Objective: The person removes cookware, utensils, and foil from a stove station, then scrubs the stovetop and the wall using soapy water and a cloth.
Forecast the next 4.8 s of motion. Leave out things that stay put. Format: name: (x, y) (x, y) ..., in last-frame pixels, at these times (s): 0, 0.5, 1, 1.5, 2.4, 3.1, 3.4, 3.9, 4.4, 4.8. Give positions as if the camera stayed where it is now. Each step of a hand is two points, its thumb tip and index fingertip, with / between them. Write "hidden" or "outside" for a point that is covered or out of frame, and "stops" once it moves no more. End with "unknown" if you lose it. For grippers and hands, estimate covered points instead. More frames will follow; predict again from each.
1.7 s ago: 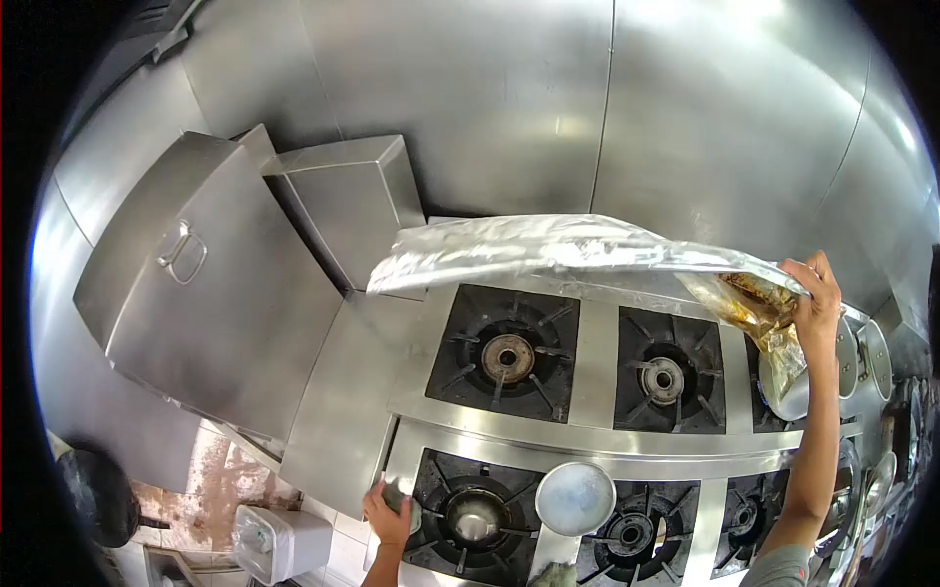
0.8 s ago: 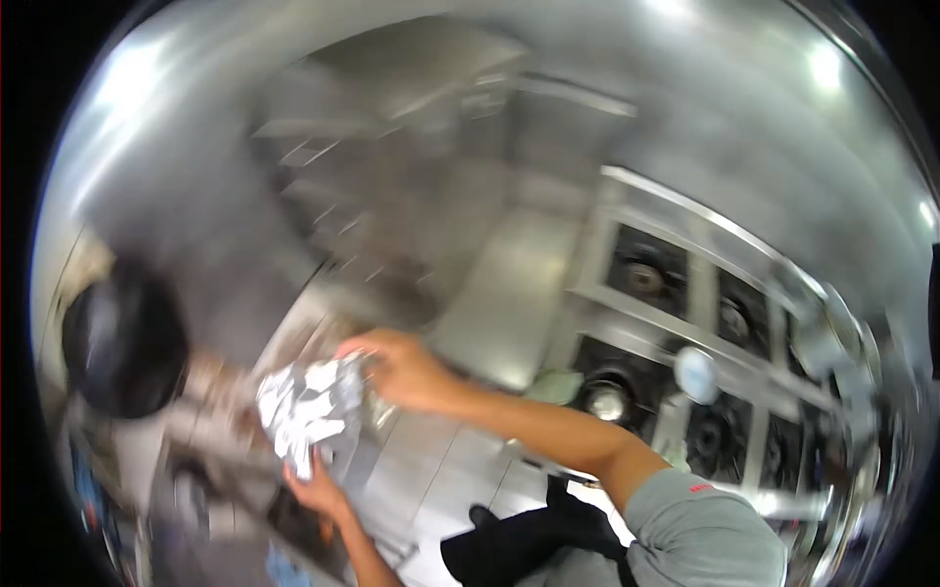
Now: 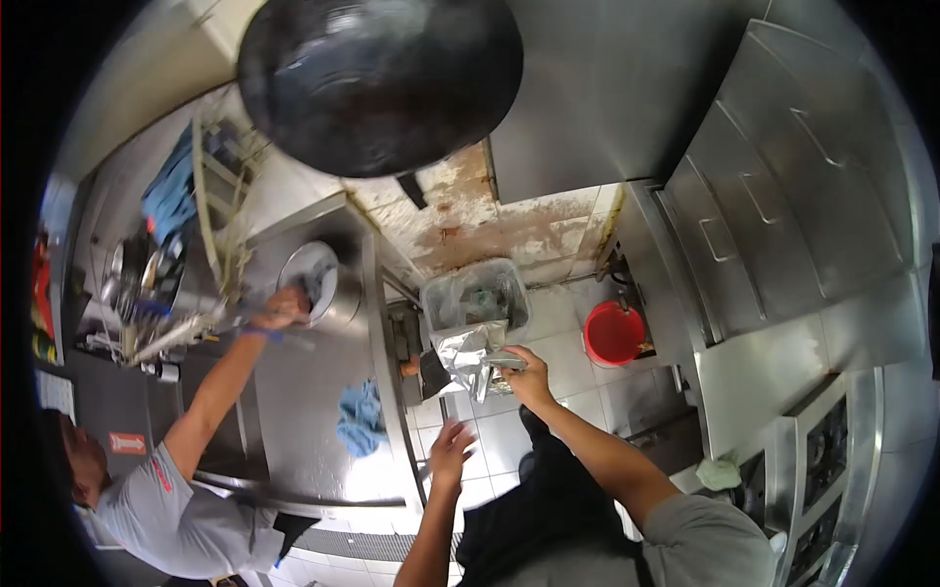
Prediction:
greasy aluminum foil sheet: (470, 358) (481, 302) (489, 308) (489, 308) (489, 308) (489, 308) (489, 308) (489, 308) (489, 308) hidden
blue-gray soapy scrubbing cloth: (770, 554) (770, 554) (770, 554) (770, 554) (770, 554) (768, 544) (768, 548) (772, 552) (838, 483) (846, 497)
small green rag: (718, 474) (718, 474) (718, 474) (718, 474) (718, 474) (730, 468) (735, 466) (750, 450) stops
left hand: (461, 433)/(453, 421) (371, 437)/(370, 430) (353, 432)/(345, 431) (465, 519)/(459, 503) (716, 574)/(729, 565) (731, 488)/(747, 480) (740, 484)/(752, 479) (772, 454)/(768, 452) stops
right hand: (502, 369)/(503, 348) (492, 329)/(494, 320) (539, 401)/(535, 391) outside/(619, 577) outside (754, 551)/(771, 537) (759, 554)/(771, 541) (772, 561)/(786, 546) (833, 491)/(844, 482) (841, 506)/(846, 494)

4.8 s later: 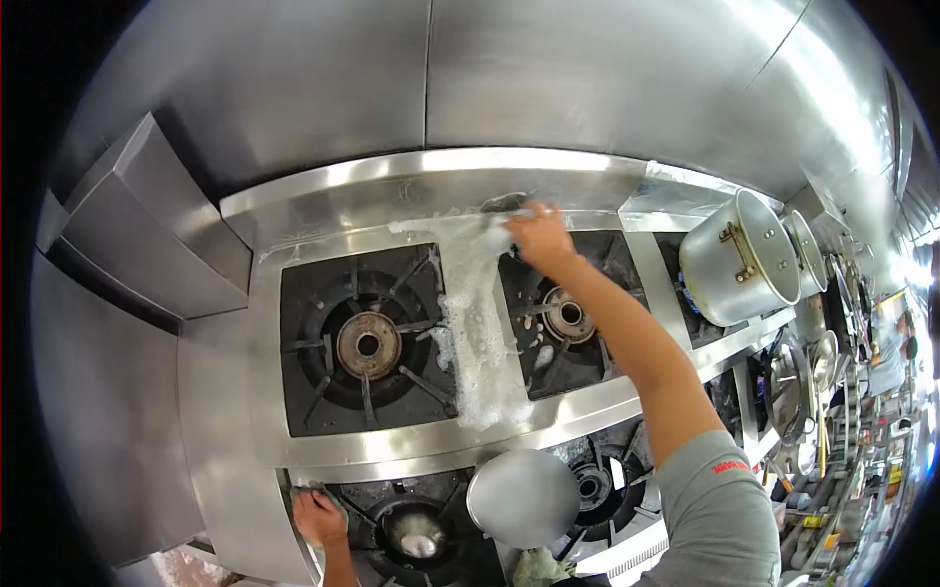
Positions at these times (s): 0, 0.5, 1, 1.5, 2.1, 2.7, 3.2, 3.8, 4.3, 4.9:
blue-gray soapy scrubbing cloth: (514, 220) (441, 238) (530, 166) (530, 194) (540, 283) (550, 270) (545, 271) (644, 192) (448, 267) (500, 496)
right hand: (524, 241)/(506, 224) (460, 246)/(446, 236) (518, 178)/(541, 166) (520, 203)/(534, 201) (527, 305)/(548, 265) (552, 286)/(548, 261) (529, 287)/(555, 262) (642, 202)/(656, 196) (473, 284)/(472, 264) (522, 521)/(503, 488)

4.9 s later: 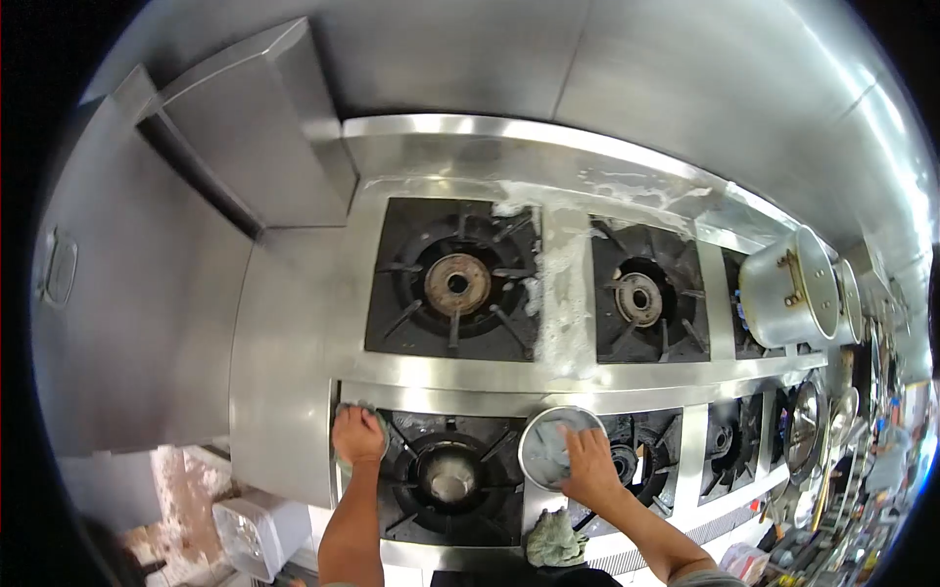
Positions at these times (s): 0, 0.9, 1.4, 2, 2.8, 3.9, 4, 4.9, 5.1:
blue-gray soapy scrubbing cloth: (552, 445) (445, 183) (347, 317) (576, 356) (578, 231) (682, 382) (714, 374) (720, 319) (761, 373)
right hand: (567, 473)/(559, 435) (447, 200)/(442, 181) (345, 355)/(331, 331) (570, 387)/(563, 350) (563, 257)/(569, 227) (680, 414)/(684, 386) (705, 406)/(709, 377) (716, 339)/(717, 316) (748, 393)/(756, 371)

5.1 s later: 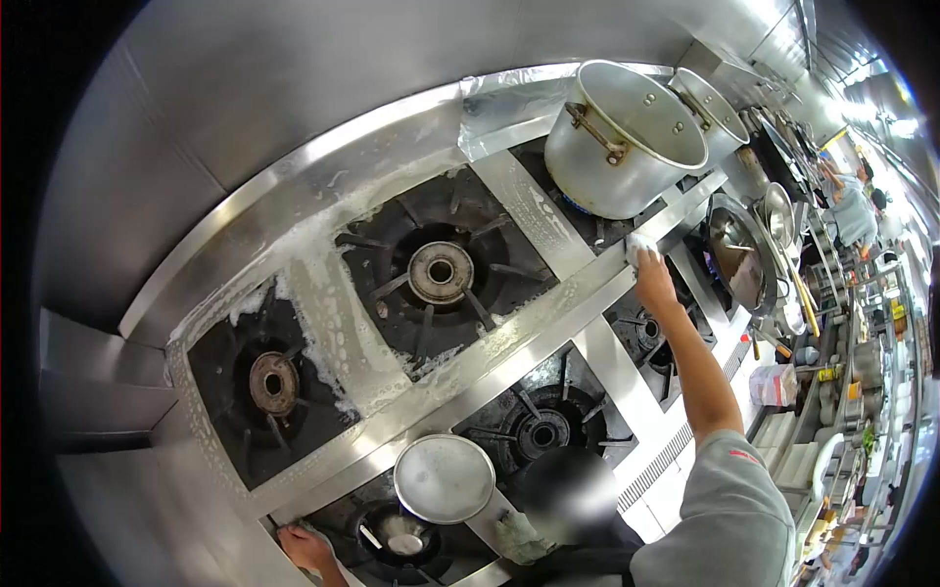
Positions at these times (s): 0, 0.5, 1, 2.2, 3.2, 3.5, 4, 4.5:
blue-gray soapy scrubbing cloth: (640, 249) (486, 208) (235, 289) (386, 184) (358, 167) (339, 154) (420, 121) (411, 144)
right hand: (638, 280)/(633, 251) (515, 231)/(479, 196) (251, 315)/(233, 305) (399, 203)/(384, 181) (352, 195)/(364, 159) (347, 175)/(348, 137) (380, 141)/(411, 114) (384, 153)/(413, 137)

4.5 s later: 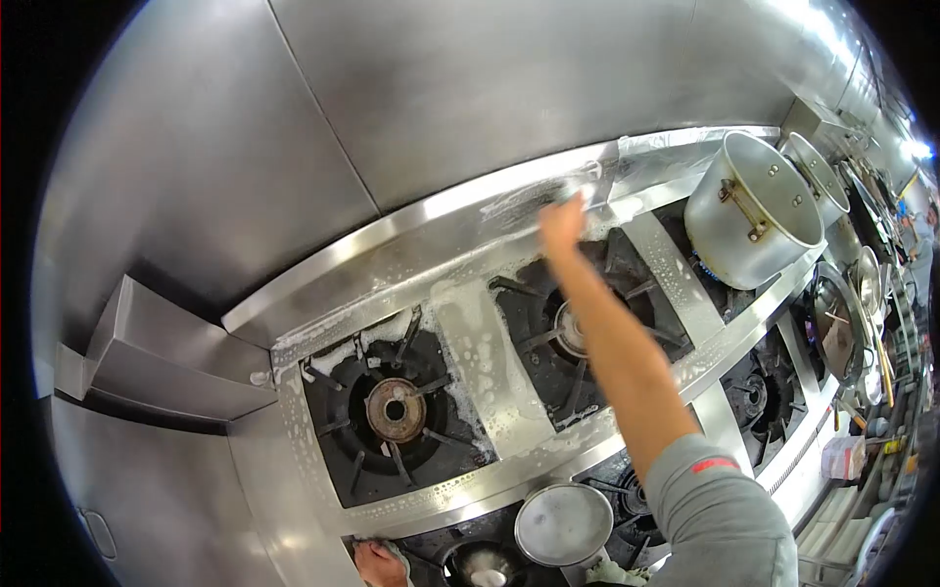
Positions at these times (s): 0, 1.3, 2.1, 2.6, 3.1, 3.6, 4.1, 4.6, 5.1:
blue-gray soapy scrubbing cloth: (573, 197) (592, 162) (436, 225) (445, 224) (407, 241) (352, 220) (423, 224) (415, 221) (511, 209)
right hand: (547, 202)/(573, 190) (577, 179)/(595, 148) (443, 250)/(433, 205) (471, 249)/(432, 248) (434, 271)/(397, 264) (370, 254)/(339, 237) (435, 257)/(402, 239) (418, 258)/(392, 231) (528, 243)/(503, 230)

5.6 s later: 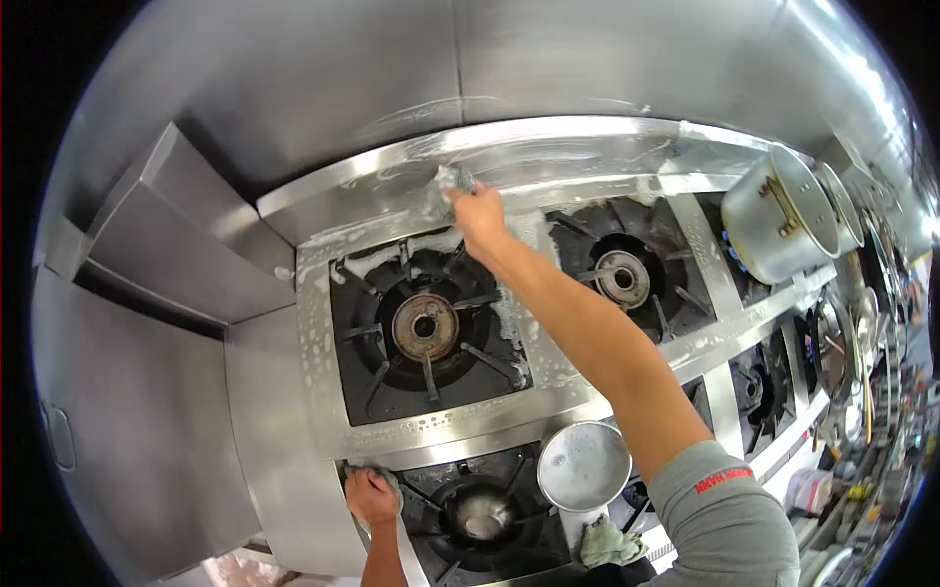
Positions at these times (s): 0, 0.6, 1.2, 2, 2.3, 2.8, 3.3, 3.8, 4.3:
blue-gray soapy scrubbing cloth: (451, 188) (580, 455) (655, 362) (415, 175) (473, 166) (389, 176) (373, 184) (351, 204) (362, 221)
right hand: (445, 191)/(449, 184) (573, 478)/(588, 456) (640, 383)/(681, 356) (415, 189)/(428, 164) (455, 168)/(481, 165) (375, 202)/(395, 179) (362, 197)/(372, 176) (339, 220)/(351, 200) (342, 228)/(377, 219)

